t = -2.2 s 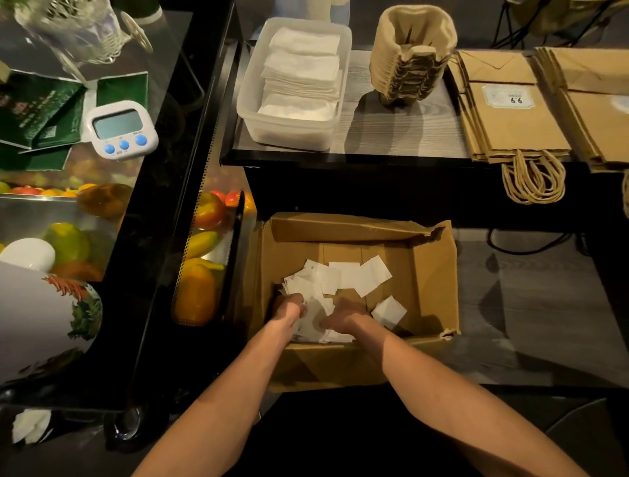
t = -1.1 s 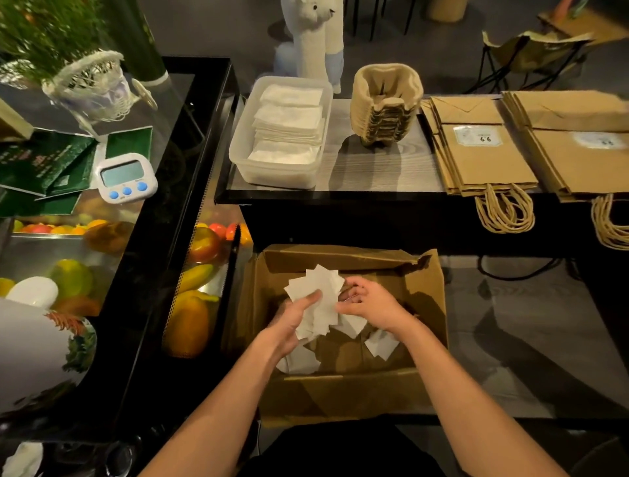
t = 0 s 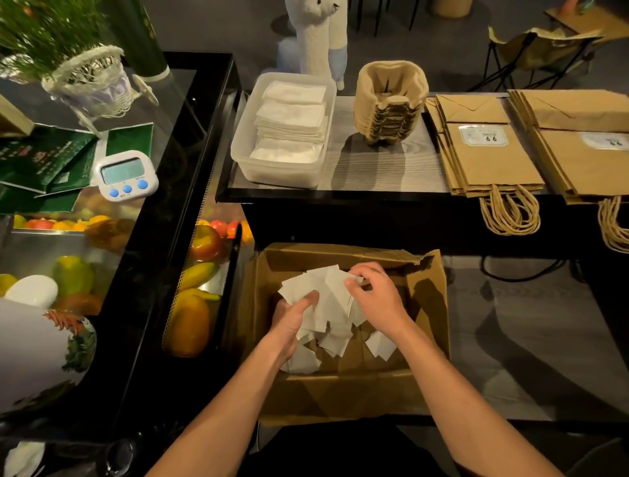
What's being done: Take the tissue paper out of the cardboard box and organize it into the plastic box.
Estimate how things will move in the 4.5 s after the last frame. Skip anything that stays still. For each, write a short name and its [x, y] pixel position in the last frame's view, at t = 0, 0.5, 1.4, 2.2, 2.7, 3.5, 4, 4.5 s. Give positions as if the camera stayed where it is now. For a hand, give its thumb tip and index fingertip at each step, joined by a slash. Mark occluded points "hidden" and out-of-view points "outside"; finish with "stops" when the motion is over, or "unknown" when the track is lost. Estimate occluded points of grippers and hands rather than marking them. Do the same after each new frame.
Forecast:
stack of white tissues: [316, 296] [319, 299] [336, 301] [305, 311] [323, 304] [304, 294] [317, 281] [318, 276]
left hand: [320, 291]/[314, 287] [315, 289]/[310, 288] [307, 269]/[336, 280] [324, 304]/[325, 315] [347, 298]/[324, 302] [324, 290]/[304, 289] [330, 281]/[319, 277] [330, 273]/[313, 273]
right hand: [347, 277]/[346, 273] [341, 282]/[339, 272] [333, 281]/[329, 269] [338, 336]/[340, 323] [343, 316]/[348, 303] [350, 280]/[349, 263] [348, 273]/[344, 268] [348, 270]/[346, 270]

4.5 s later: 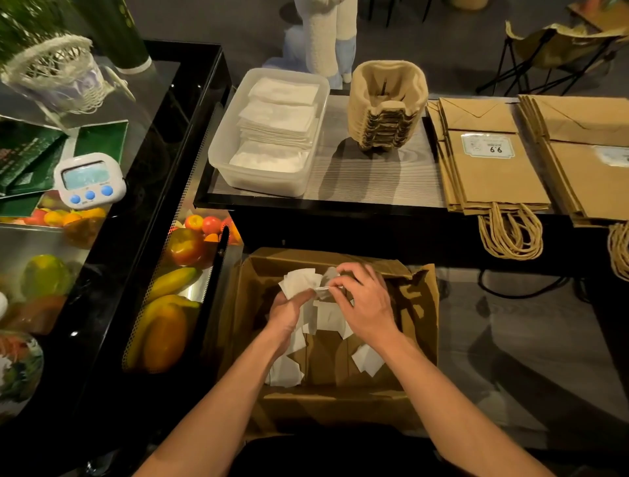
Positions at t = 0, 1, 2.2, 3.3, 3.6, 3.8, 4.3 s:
stack of white tissues: [303, 287] [322, 320] [306, 315] [327, 326] [326, 330] [321, 320] [325, 324]
left hand: [316, 285]/[300, 282] [328, 302]/[335, 305] [318, 303]/[316, 307] [333, 312]/[343, 318] [332, 320]/[335, 321] [343, 306]/[322, 308] [336, 326]/[325, 312]
right hand: [334, 284]/[332, 284] [328, 287]/[327, 280] [351, 318]/[353, 293] [364, 336]/[363, 320] [357, 347]/[363, 341] [355, 317]/[358, 331] [344, 316]/[347, 309]

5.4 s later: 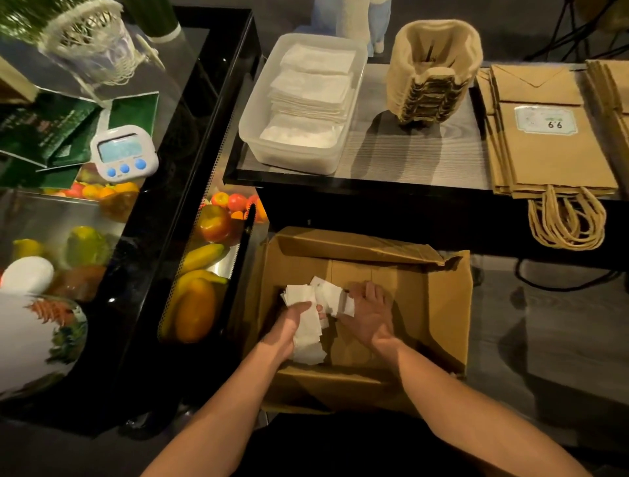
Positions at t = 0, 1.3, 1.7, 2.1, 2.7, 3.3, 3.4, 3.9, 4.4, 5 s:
stack of white tissues: [303, 311] [293, 309] [298, 312] [311, 311] [304, 312] [326, 300] [328, 299] [323, 299] stops
left hand: [317, 299]/[319, 305] [304, 303]/[301, 305] [309, 304]/[302, 311] [322, 303]/[314, 308] [315, 302]/[306, 311] [339, 290]/[334, 291] [342, 298]/[330, 290] [340, 311]/[332, 288] [340, 306]/[326, 287] [336, 306]/[329, 286]
right hand: [339, 310]/[350, 289] [330, 291]/[337, 277] [327, 305]/[332, 295] [363, 292]/[376, 280] [333, 305]/[342, 291] [344, 305]/[353, 279] [345, 298]/[356, 277] [339, 295]/[340, 291] [335, 288]/[336, 273] [336, 310]/[333, 290]

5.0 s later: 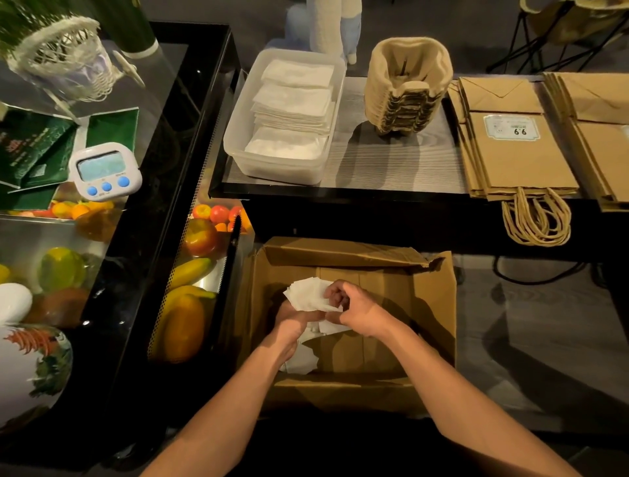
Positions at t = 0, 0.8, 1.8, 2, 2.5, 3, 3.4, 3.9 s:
stack of white tissues: [313, 303] [317, 304] [295, 314] [292, 314] [301, 313] [295, 318] [293, 314] [320, 316]
left hand: [327, 314]/[319, 294] [320, 292]/[323, 288] [307, 307]/[306, 305] [302, 308]/[305, 309] [312, 306]/[305, 308] [304, 311]/[300, 316] [302, 306]/[303, 311] [318, 293]/[325, 299]
right hand: [327, 317]/[324, 298] [337, 287]/[342, 283] [329, 312]/[337, 294] [336, 306]/[340, 294] [349, 298]/[347, 293] [335, 304]/[332, 278] [332, 305]/[339, 287] [334, 302]/[339, 302]

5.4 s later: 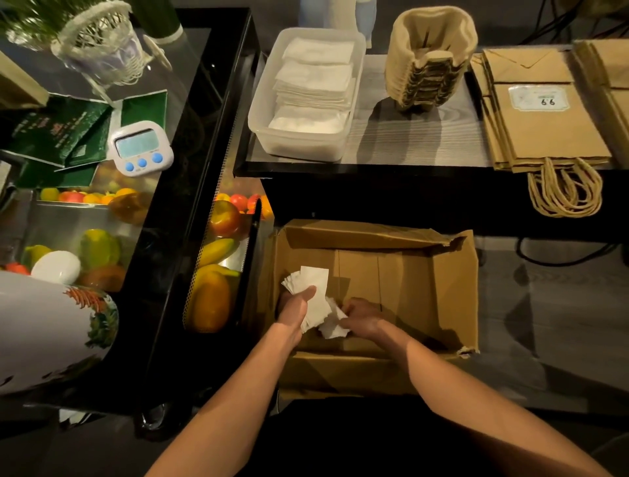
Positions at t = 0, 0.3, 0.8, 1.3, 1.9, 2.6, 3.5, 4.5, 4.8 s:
stack of white tissues: [309, 296] [325, 290] [351, 288] [350, 285] [361, 289] [363, 289] [393, 219] [421, 125] [422, 125]
left hand: [318, 287]/[310, 288] [331, 280]/[325, 281] [338, 269]/[352, 281] [348, 273]/[350, 277] [364, 279]/[364, 278] [377, 268]/[388, 274] [396, 215]/[380, 200] [417, 135]/[415, 105] [415, 141]/[409, 98]
right hand: [336, 321]/[340, 315] [362, 290]/[370, 282] [369, 293]/[370, 271] [374, 273]/[381, 257] [380, 284]/[393, 246] [369, 281]/[380, 245] [403, 230]/[422, 203] [427, 140]/[446, 96] [425, 142]/[434, 108]

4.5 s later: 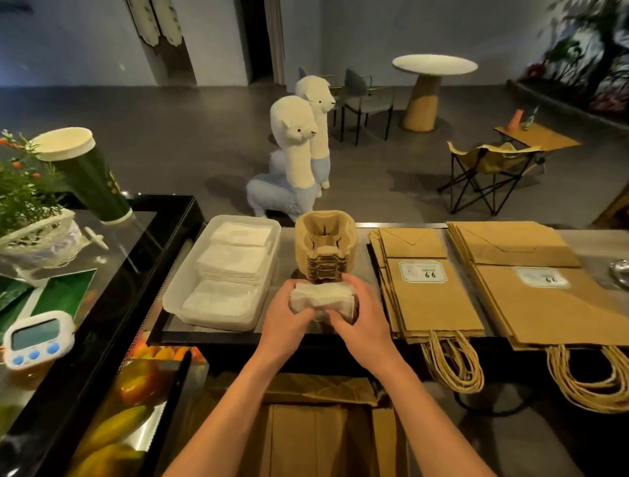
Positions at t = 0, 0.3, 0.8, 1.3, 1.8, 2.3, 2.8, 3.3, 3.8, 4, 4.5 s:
stack of white tissues: [322, 299] [323, 299] [322, 300] [324, 297] [324, 299] [324, 302] [324, 297] [323, 297] [327, 294] [319, 285] [232, 279]
left hand: [320, 308]/[313, 285] [319, 312]/[309, 278] [315, 307]/[310, 285] [315, 308]/[307, 277] [308, 295]/[297, 269] [302, 286]/[305, 277] [312, 308]/[308, 276] [318, 308]/[310, 273] [314, 304]/[308, 277] [306, 299]/[296, 266] [218, 282]/[210, 264]
right hand: [330, 311]/[342, 274] [328, 313]/[332, 285] [334, 307]/[334, 287] [334, 306]/[336, 282] [333, 301]/[347, 266] [335, 310]/[330, 290] [337, 303]/[337, 282] [339, 299]/[335, 272] [343, 304]/[344, 282] [337, 297]/[342, 264] [263, 288]/[258, 269]

